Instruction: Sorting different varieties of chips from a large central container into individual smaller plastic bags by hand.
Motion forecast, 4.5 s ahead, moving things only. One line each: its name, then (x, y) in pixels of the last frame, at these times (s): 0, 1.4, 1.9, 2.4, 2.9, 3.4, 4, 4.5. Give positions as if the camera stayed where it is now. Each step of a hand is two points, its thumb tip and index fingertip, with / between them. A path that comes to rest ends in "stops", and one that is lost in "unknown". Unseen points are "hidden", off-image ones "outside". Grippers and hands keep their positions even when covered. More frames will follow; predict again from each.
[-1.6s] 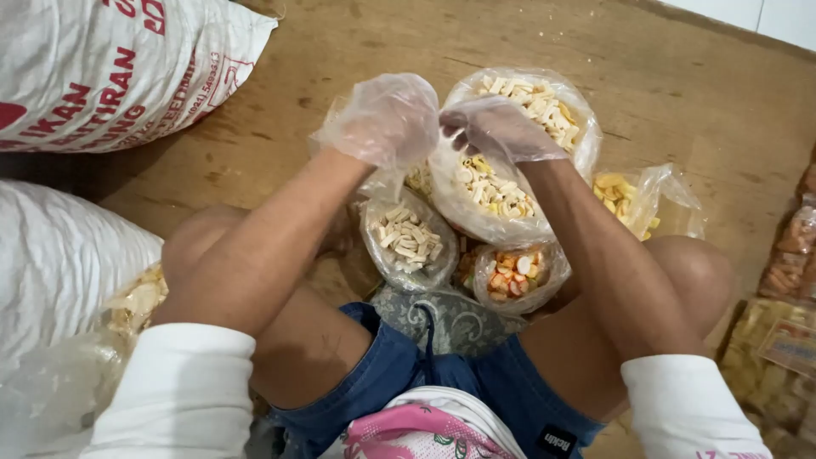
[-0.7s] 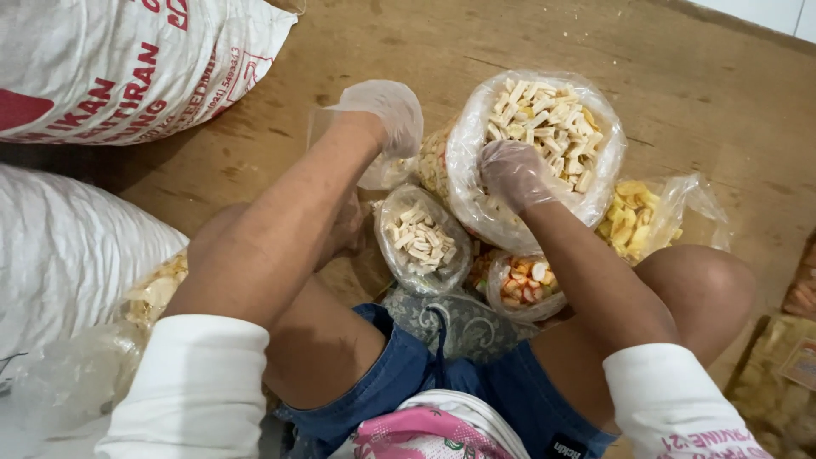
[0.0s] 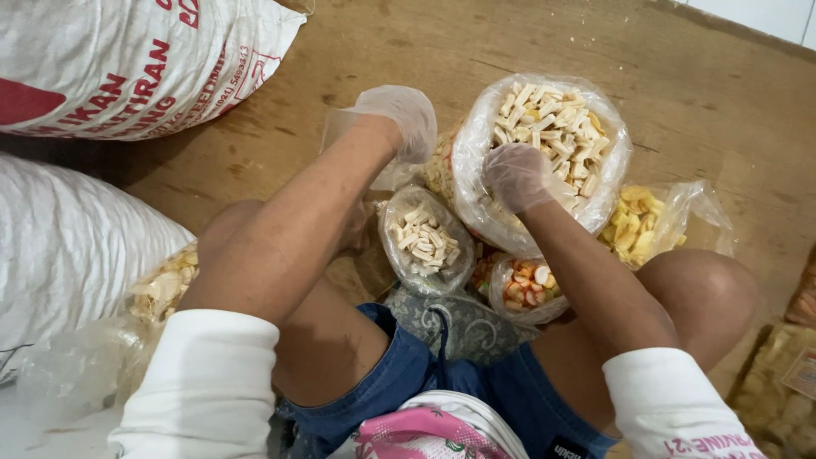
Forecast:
left hand: (420, 152)/(416, 126) (422, 140)/(417, 152) (437, 130)/(427, 143) (449, 136)/(442, 140) (464, 129)/(450, 133) (428, 118)/(420, 135) (393, 84)/(381, 101) (427, 142)/(423, 148)
right hand: (503, 164)/(503, 171) (497, 153)/(496, 155) (458, 132)/(454, 123) (460, 150)/(456, 151) (461, 127)/(460, 152) (476, 113)/(457, 127) (495, 126)/(488, 135) (517, 177)/(519, 193)

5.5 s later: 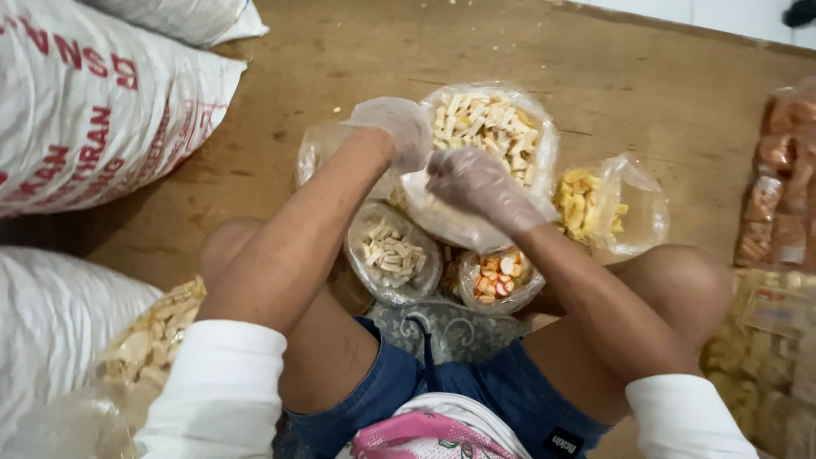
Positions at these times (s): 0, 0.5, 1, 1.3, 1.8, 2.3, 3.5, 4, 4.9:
left hand: (416, 163)/(406, 142) (457, 184)/(448, 160) (458, 157)/(454, 88) (450, 171)/(447, 181) (417, 204)/(409, 212) (428, 214)/(417, 217) (424, 222)/(411, 215) (373, 226)/(366, 219) (354, 209)/(343, 201)
right hand: (433, 194)/(429, 181) (434, 256)/(426, 238) (494, 199)/(487, 188) (485, 184)/(491, 176) (512, 188)/(514, 169) (507, 205)/(509, 187) (439, 228)/(439, 225) (422, 262)/(431, 254) (435, 258)/(440, 263)

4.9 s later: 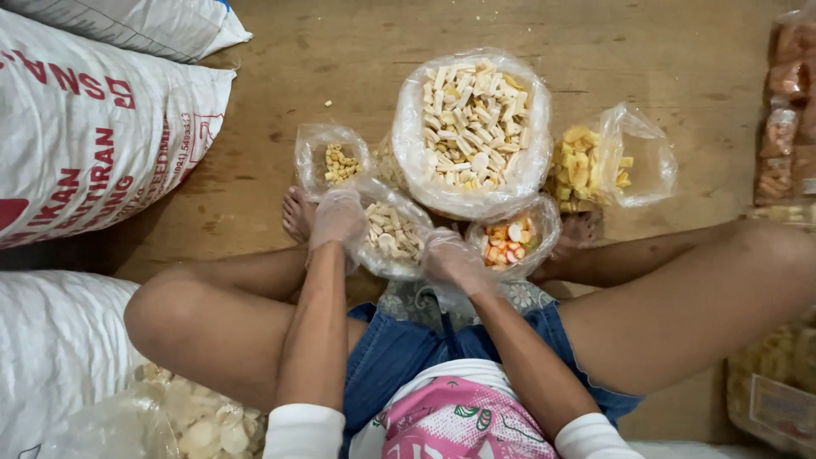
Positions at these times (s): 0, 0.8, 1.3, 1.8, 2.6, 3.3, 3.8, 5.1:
left hand: (345, 205)/(334, 199) (374, 222)/(370, 221) (397, 116)/(401, 84) (371, 141)/(374, 142) (403, 226)/(390, 217) (373, 187)/(365, 164) (350, 187)/(340, 179) (325, 139)/(316, 157)
right hand: (424, 241)/(431, 247) (431, 246)/(441, 247) (496, 156)/(476, 151) (486, 171)/(479, 175) (512, 176)/(491, 155) (468, 178)/(467, 180) (467, 171)/(472, 176) (450, 135)/(444, 142)

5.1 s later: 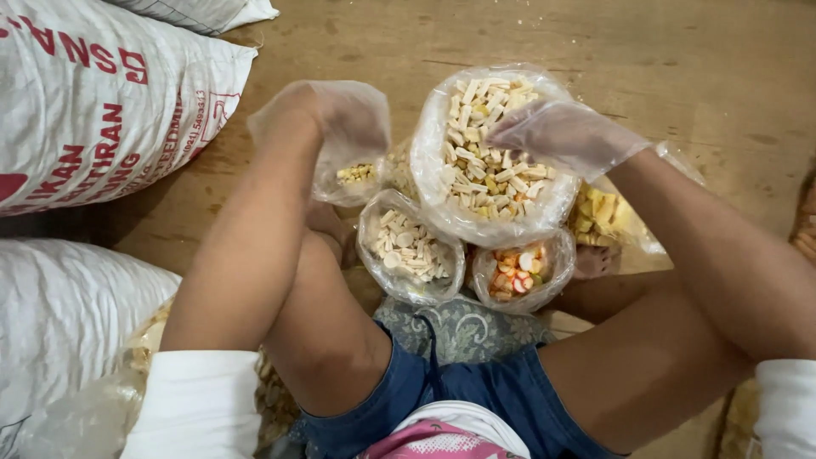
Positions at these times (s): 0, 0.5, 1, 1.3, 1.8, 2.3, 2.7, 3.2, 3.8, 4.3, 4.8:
left hand: (361, 135)/(350, 153) (357, 140)/(342, 132) (366, 139)/(345, 134) (379, 135)/(358, 132) (391, 131)/(376, 133) (432, 125)/(414, 138) (418, 131)/(406, 150) (379, 157)/(351, 150) (385, 152)/(364, 145) (388, 146)/(378, 144) (444, 124)/(399, 133)
right hand: (493, 141)/(484, 147) (513, 178)/(519, 193) (506, 194)/(502, 203) (506, 188)/(496, 193) (471, 147)/(485, 160) (444, 130)/(452, 127) (454, 130)/(448, 115) (517, 168)/(527, 171) (507, 183)/(503, 186) (486, 184)/(501, 187) (455, 114)/(445, 124)

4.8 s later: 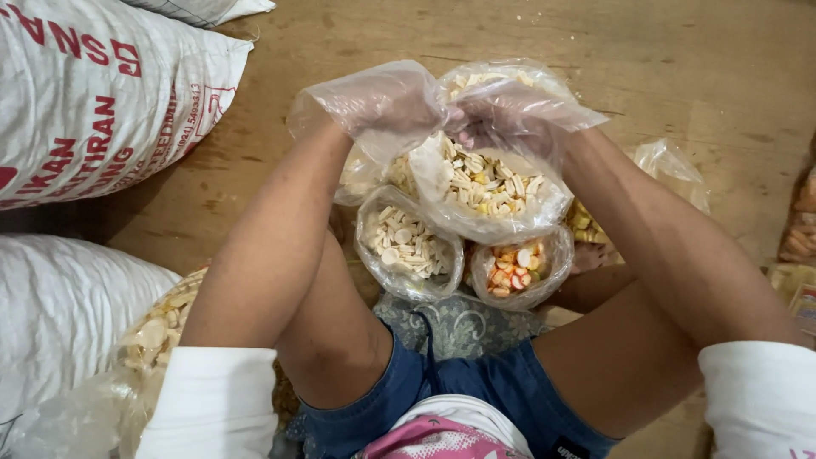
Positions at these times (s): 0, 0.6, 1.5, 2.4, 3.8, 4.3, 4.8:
left hand: (448, 118)/(402, 127) (373, 123)/(360, 131) (384, 132)/(368, 134) (487, 171)/(476, 183) (492, 171)/(481, 184) (479, 170)/(480, 176) (539, 145)/(528, 165)
right hand: (457, 108)/(448, 118) (502, 167)/(511, 179) (514, 168)/(510, 171) (699, 173)/(692, 171) (646, 164)/(634, 157) (614, 163)/(608, 164) (613, 170)/(599, 143)

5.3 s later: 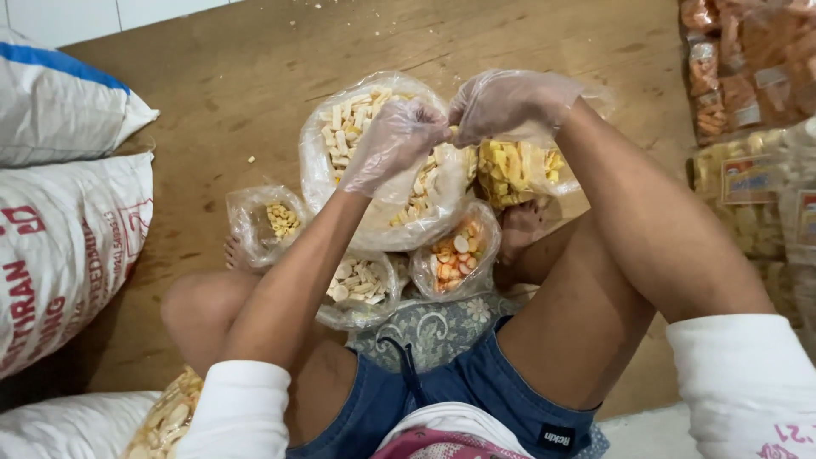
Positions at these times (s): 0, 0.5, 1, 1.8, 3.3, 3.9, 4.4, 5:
left hand: (447, 129)/(441, 140) (383, 159)/(387, 153) (304, 175)/(305, 189) (286, 202)/(277, 195) (327, 249)/(309, 214) (324, 242)/(312, 208) (336, 213)/(321, 200) (308, 217)/(302, 228)
right hand: (457, 145)/(451, 136) (549, 144)/(550, 126) (497, 132)/(469, 128) (425, 167)/(431, 172) (416, 168)/(415, 173) (411, 169)/(413, 175) (352, 189)/(351, 181) (357, 187)/(354, 185)

